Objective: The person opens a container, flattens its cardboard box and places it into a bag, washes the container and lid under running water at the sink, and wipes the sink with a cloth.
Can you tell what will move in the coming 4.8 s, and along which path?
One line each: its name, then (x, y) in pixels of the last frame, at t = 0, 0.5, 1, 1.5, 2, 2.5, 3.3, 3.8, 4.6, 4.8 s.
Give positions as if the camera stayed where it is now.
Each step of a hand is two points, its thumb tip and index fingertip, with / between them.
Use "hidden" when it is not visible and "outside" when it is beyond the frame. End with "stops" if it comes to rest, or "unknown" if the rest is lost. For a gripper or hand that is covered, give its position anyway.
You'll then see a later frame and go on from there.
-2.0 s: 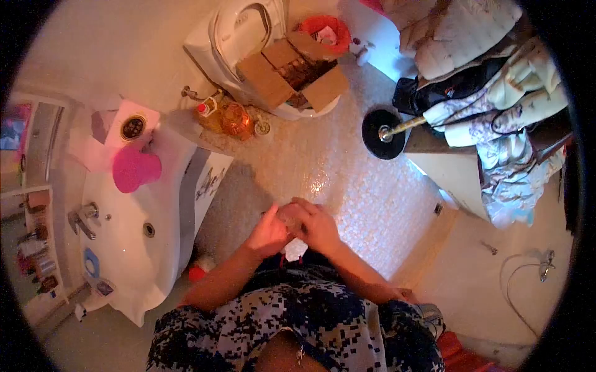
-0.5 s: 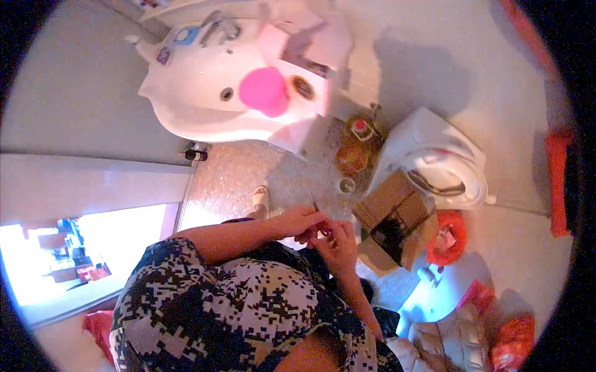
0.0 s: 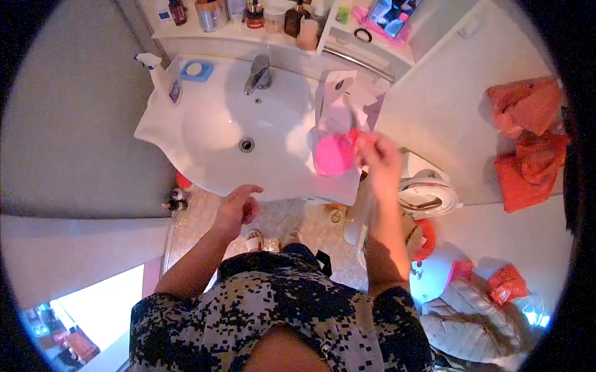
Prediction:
pink plastic container of white powder: (334, 156) (334, 156) (340, 159) (309, 158) (278, 140) (263, 139) (257, 140) (259, 139) (227, 177) (227, 177)
pink outer screw lid: (332, 153) (332, 153) (341, 151) (328, 153) (293, 131) (261, 120) (317, 170) (310, 150) stops
thin pink inner lid: hidden hidden hidden hidden hidden hidden (248, 129) (267, 131) (225, 166) (225, 164)
small red-handled scissors: (353, 129) (289, 93) (308, 93) stops
left hand: (250, 188)/(261, 193) (219, 195)/(223, 194) (222, 170)/(225, 170) (266, 137)/(274, 139) (253, 124)/(257, 102) (237, 101)/(253, 112) (230, 104)/(250, 105) (234, 106)/(251, 114) (214, 153)/(244, 153) (200, 162)/(248, 158)
right hand: (360, 142)/(358, 139) (290, 94)/(289, 92) (298, 139)/(313, 118) (305, 148)/(337, 135) (264, 124)/(299, 104) (236, 134)/(284, 94) (305, 184)/(328, 151) (291, 136)/(298, 128) (237, 148)/(241, 142) (240, 150)/(245, 144)

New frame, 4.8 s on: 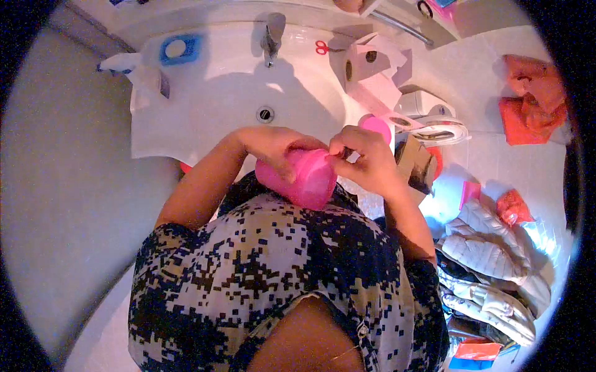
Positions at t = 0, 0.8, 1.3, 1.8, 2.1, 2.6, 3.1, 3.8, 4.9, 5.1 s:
pink plastic container of white powder: (292, 177) (294, 180) (299, 173) (285, 131) (285, 120) (320, 109) (325, 108) (334, 105) (332, 106) (335, 110)
thin pink inner lid: (316, 179) (320, 183) (366, 154) (402, 130) (407, 137) (383, 136) (389, 131) (405, 134) stops
left hand: (292, 190)/(326, 157) (290, 187)/(324, 161) (266, 189)/(322, 149) (262, 168)/(285, 110) (272, 159)/(279, 94) (319, 144)/(300, 73) (324, 139)/(307, 72) (345, 129)/(315, 54) (330, 134)/(316, 69) (334, 140)/(321, 74)
right hand: (333, 162)/(336, 153) (340, 173)/(347, 163) (380, 145)/(383, 139) (412, 141)/(409, 137) (414, 151)/(417, 154) (393, 148)/(396, 143) (381, 139)/(390, 123) (326, 140)/(377, 77) (331, 142)/(361, 95) (331, 143)/(355, 103)

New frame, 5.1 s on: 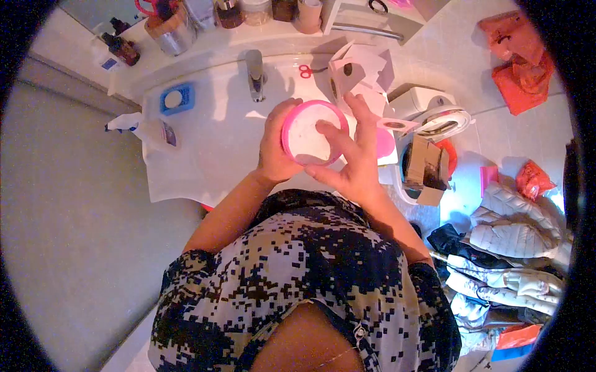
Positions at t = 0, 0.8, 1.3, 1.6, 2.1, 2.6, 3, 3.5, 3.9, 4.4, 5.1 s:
pink plastic container of white powder: (314, 134) (315, 139) (315, 140) (319, 144) (313, 154) (321, 160) (324, 162) (325, 160) (328, 153) (323, 142) (330, 136)
left hand: (321, 161)/(292, 105) (327, 168)/(299, 113) (326, 174)/(294, 113) (323, 178)/(316, 126) (315, 181)/(302, 122) (324, 196)/(319, 127) (323, 199)/(319, 129) (327, 191)/(317, 130) (330, 182)/(317, 114) (328, 175)/(309, 115) (314, 161)/(309, 116)
right hand: (311, 167)/(323, 124) (320, 162)/(335, 123) (326, 172)/(343, 133) (324, 178)/(334, 140) (331, 195)/(335, 155) (313, 206)/(319, 159) (315, 198)/(324, 150) (331, 196)/(335, 138) (371, 173)/(352, 134) (327, 189)/(361, 115) (316, 163)/(358, 105)

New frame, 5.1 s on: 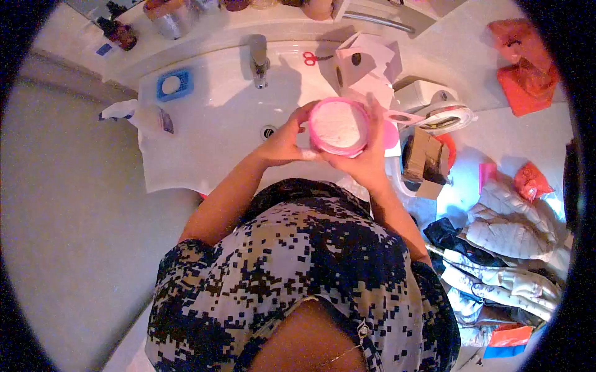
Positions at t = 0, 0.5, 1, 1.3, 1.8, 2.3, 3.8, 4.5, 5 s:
pink plastic container of white powder: (339, 127) (358, 136) (365, 138) (364, 139) (368, 139) (353, 114) (338, 137) (315, 114) (255, 119)
left hand: (321, 152)/(317, 105) (266, 79)/(264, 69) (251, 60)/(255, 56) (265, 87)/(266, 88) (267, 85)/(266, 85) (261, 90)/(259, 89) (323, 180)/(326, 82) (322, 155)/(289, 73) (276, 154)/(219, 94)
right hand: (324, 154)/(370, 97) (343, 159)/(391, 114) (348, 161)/(394, 117) (350, 162)/(393, 118) (351, 162)/(395, 120) (334, 142)/(382, 93) (339, 177)/(374, 90) (338, 142)/(357, 85) (303, 100)/(301, 103)

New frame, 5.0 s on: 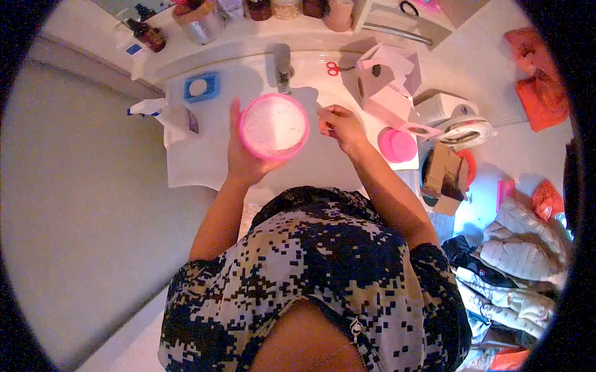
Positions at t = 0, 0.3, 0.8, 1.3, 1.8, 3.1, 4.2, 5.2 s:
pink plastic container of white powder: (274, 127) (220, 144) (213, 132) (219, 126) (211, 123) (332, 107) (336, 103) (325, 99)
left hand: (292, 163)/(240, 101) (246, 164)/(182, 131) (239, 149)/(180, 122) (178, 119)/(215, 102) (239, 142)/(181, 113) (336, 120)/(306, 62) (346, 141)/(304, 63) (338, 138)/(305, 78)
right hand: (323, 111)/(321, 113) (299, 73)/(292, 78) (291, 98)/(288, 98) (273, 100)/(278, 103) (290, 96)/(293, 89) (355, 169)/(358, 157) (353, 163)/(354, 154) (352, 138)/(359, 112)

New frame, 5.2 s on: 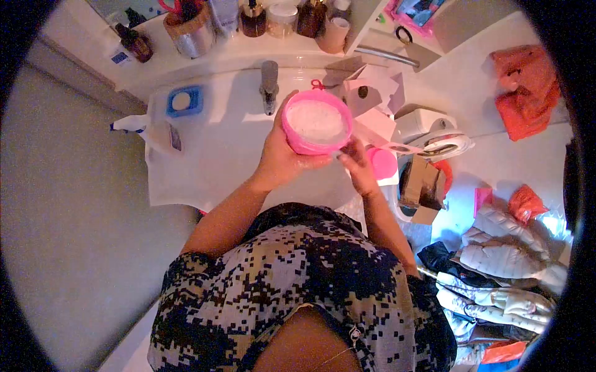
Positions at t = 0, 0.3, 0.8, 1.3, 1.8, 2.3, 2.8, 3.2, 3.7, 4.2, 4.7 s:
pink plastic container of white powder: (318, 123) (331, 133) (336, 136) (367, 147) (372, 153) (373, 154) (371, 151) (360, 150) (309, 157) (302, 147) (291, 152)
left hand: (329, 161)/(298, 101) (340, 163)/(315, 109) (336, 159)/(321, 109) (244, 86)/(264, 91) (275, 113)/(274, 115) (275, 109)/(270, 106) (266, 92)/(277, 67) (319, 163)/(318, 122) (317, 183)/(309, 143) (323, 172)/(301, 141) (310, 171)/(287, 144)
right hand: (338, 158)/(345, 132) (332, 170)/(331, 124) (323, 168)/(330, 134) (352, 170)/(364, 143) (357, 173)/(374, 146) (359, 176)/(375, 147) (353, 179)/(379, 140) (344, 179)/(370, 135) (342, 176)/(366, 128) (365, 128)/(366, 107) (359, 137)/(354, 126)

